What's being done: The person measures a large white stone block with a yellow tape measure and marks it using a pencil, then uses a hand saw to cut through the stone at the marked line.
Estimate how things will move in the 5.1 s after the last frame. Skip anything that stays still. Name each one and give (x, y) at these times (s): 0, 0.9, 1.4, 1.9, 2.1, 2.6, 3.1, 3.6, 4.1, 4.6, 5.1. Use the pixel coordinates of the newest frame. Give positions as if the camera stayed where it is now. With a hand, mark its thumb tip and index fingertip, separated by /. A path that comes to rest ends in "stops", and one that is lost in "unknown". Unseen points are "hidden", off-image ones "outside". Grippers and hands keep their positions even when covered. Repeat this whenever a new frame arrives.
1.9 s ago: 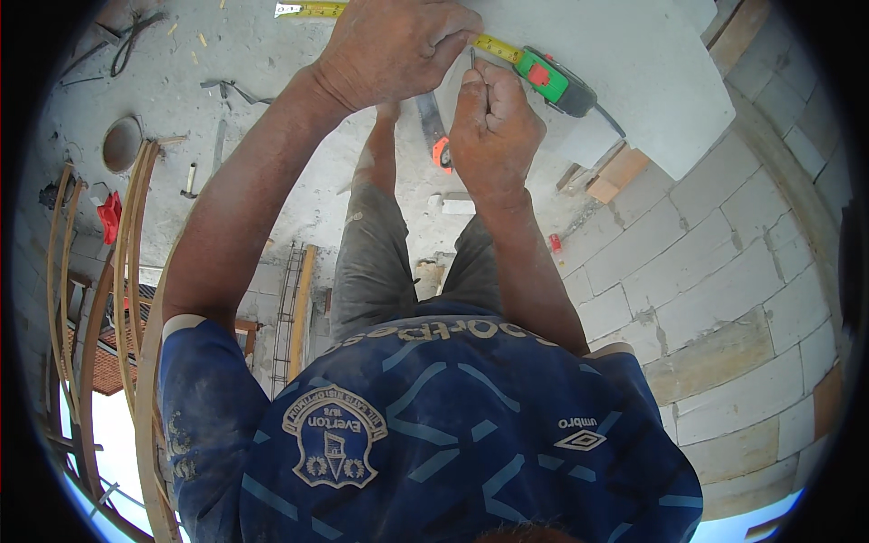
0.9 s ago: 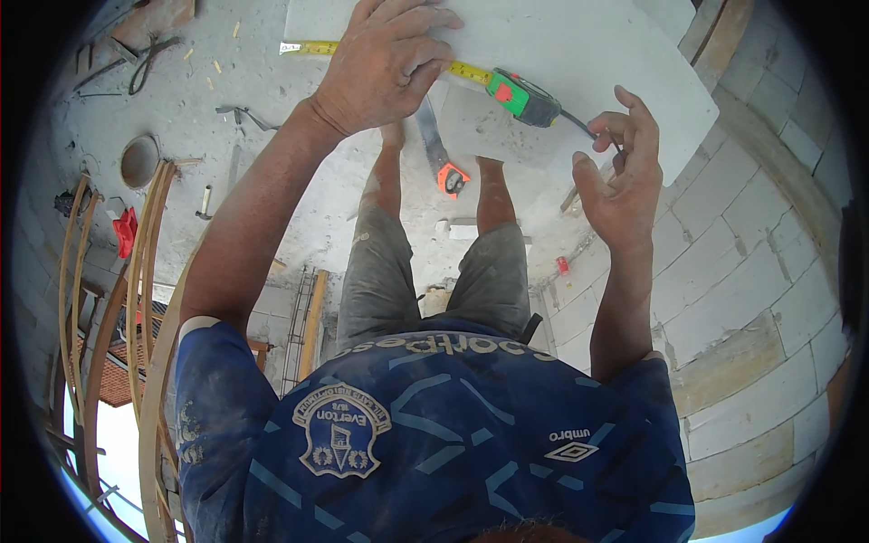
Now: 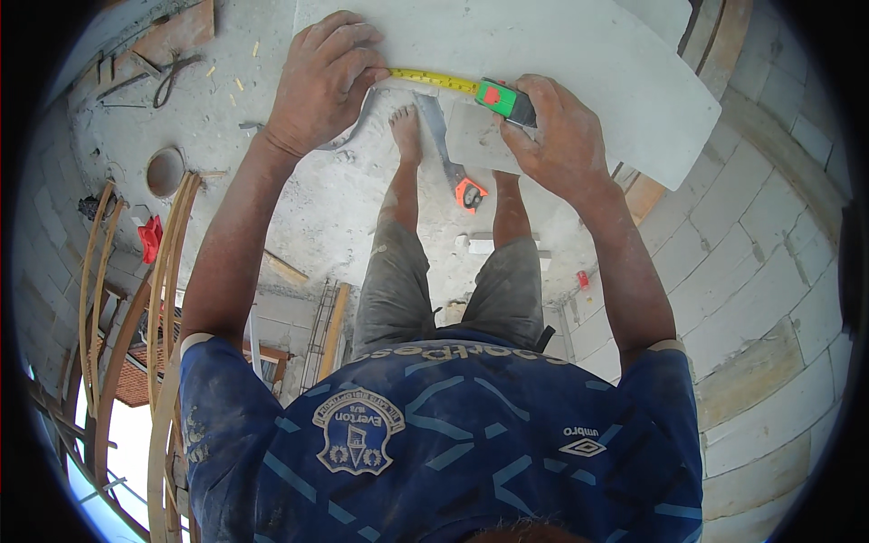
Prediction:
green and black tape measure with yellow blade: (506, 102) outside outside outside outside outside stops
left hand: (387, 58)/(387, 48) outside outside outside outside outside outside stops
right hand: (506, 115)/(520, 79) outside outside outside outside outside outside outside outside outside outside

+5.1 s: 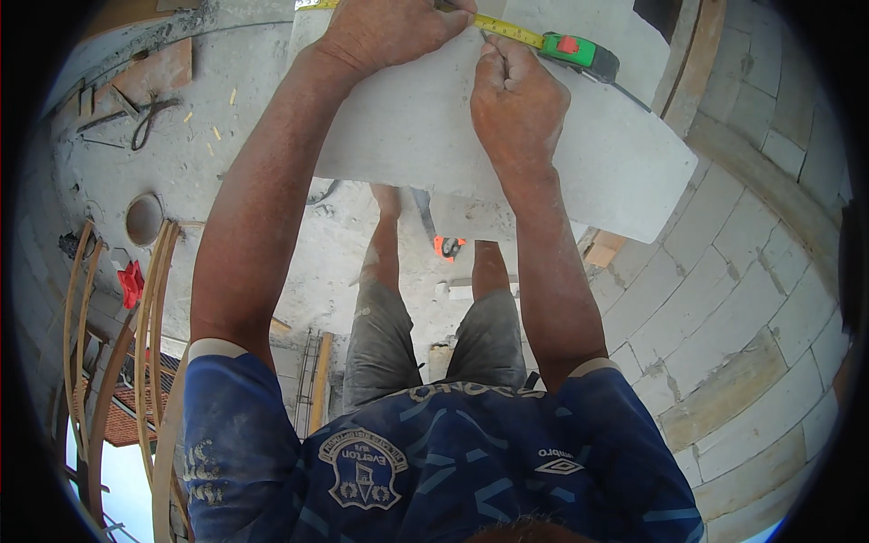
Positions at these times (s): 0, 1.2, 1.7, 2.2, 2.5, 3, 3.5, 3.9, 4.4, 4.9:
green and black tape measure with yellow blade: (578, 56) (579, 55) (575, 52) (575, 55) (584, 56) (582, 54) (584, 50) (645, 27) outside outside
thin grey nail-like marking pencil: (487, 39) (482, 36) (478, 53) (481, 40) (484, 34) (660, 69) hidden hidden hidden hidden
left hand: (463, 12)/(457, 9) (459, 11)/(455, 12) (461, 9)/(453, 16) (460, 9)/(453, 14) (463, 8)/(453, 13) (459, 11)/(454, 3) outside (344, 264)/(303, 234) (357, 317)/(337, 307) (368, 324)/(350, 314)
right hand: (490, 48)/(491, 35) (480, 39)/(485, 42) (478, 54)/(482, 61) (490, 48)/(485, 42) (493, 41)/(488, 43) (651, 88)/(658, 65) (571, 70)/(583, 31) (620, 30)/(637, 8) outside (602, 1)/(599, 3)

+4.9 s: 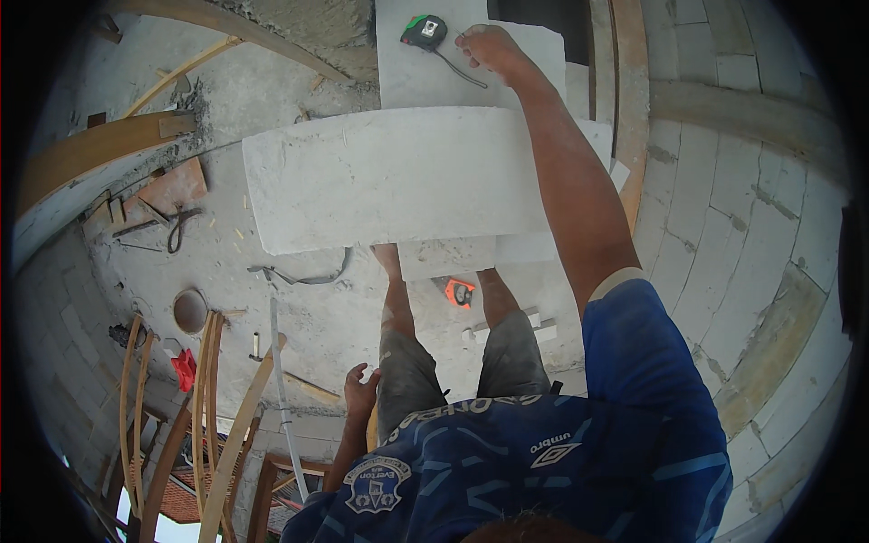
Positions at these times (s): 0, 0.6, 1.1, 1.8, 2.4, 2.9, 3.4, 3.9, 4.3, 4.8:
hand saw with orange handle: (447, 285) (447, 285) (447, 285) (447, 285) (447, 285) (436, 269) (428, 265) (461, 299) (527, 365) (617, 372)
left hand: (377, 368)/(363, 363) (312, 301)/(298, 294) (397, 383)/(377, 378) (391, 390)/(362, 353) (381, 362)/(353, 332) (367, 356)/(345, 329) (371, 363)/(342, 340) (384, 363)/(358, 344) (509, 215)/(495, 183) (511, 115)/(503, 90)
right hand: (455, 38)/(459, 39) (526, 68)/(529, 61) (585, 260)/(591, 253) (528, 401)/(531, 404) (505, 343)/(510, 340) (470, 299)/(474, 295) (463, 291)/(469, 288) (487, 329)/(493, 328) (518, 400)/(519, 401) (567, 420)/(570, 419)

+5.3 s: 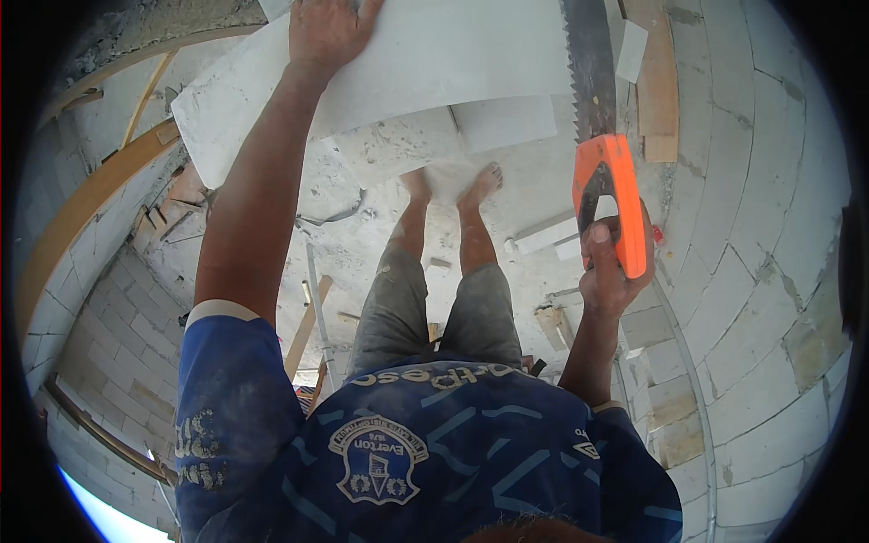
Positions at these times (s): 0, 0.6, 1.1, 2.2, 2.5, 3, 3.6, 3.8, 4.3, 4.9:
hand saw with orange handle: (597, 115) (614, 59) (637, 107) (469, 74) (466, 83) (458, 89) (450, 94) (446, 99) (447, 104) (447, 117)
right hand: (590, 222)/(618, 188) (606, 171)/(624, 146) (615, 213)/(621, 203) (501, 183)/(501, 140) (503, 188)/(501, 145) (487, 199)/(497, 153) (469, 215)/(486, 164) (465, 225)/(488, 172) (453, 241)/(502, 180) (453, 230)/(492, 167)

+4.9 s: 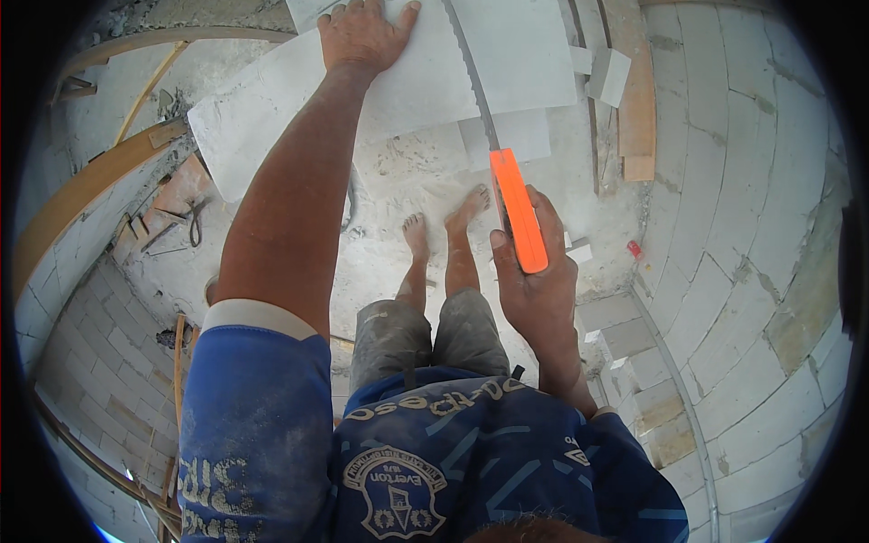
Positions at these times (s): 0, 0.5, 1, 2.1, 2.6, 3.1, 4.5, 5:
hand saw with orange handle: (489, 129) (484, 79) (488, 71) (481, 75) (490, 96) (490, 89) (494, 113) (494, 115)
right hand: (496, 226)/(530, 173) (499, 165)/(516, 126) (505, 156)/(518, 125) (496, 168)/(510, 127) (502, 188)/(517, 145) (506, 186)/(519, 143) (506, 199)/(521, 156) (505, 207)/(519, 165)

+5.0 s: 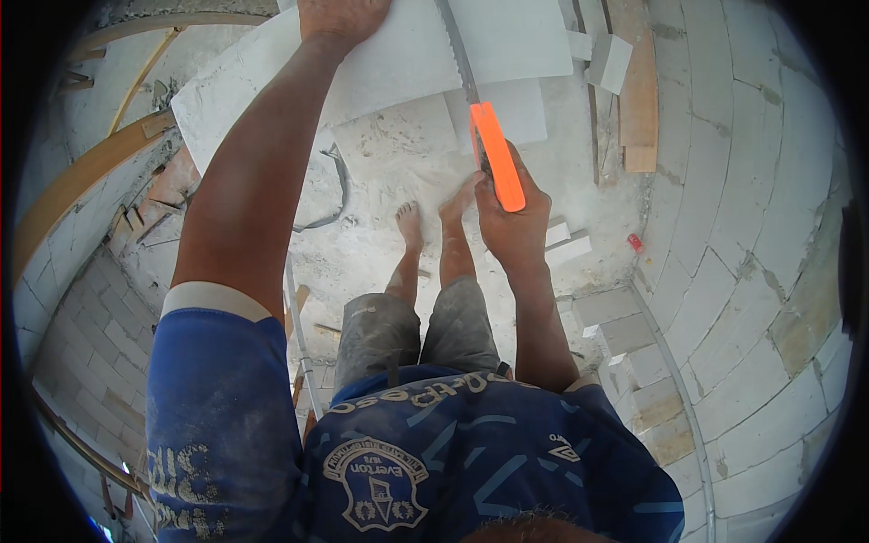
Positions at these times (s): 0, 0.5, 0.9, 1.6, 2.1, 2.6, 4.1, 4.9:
hand saw with orange handle: (470, 86) (470, 95) (480, 103) (477, 131) (475, 123) (467, 91) (481, 153) (473, 98)
left hand: outside outside outside outside outside outside (384, 13)/outside outside
right hand: (485, 184)/(499, 138) (486, 190)/(498, 146) (493, 193)/(503, 151) (503, 236)/(510, 196) (501, 226)/(512, 187) (507, 215)/(513, 175) (509, 256)/(519, 227) (497, 184)/(504, 155)

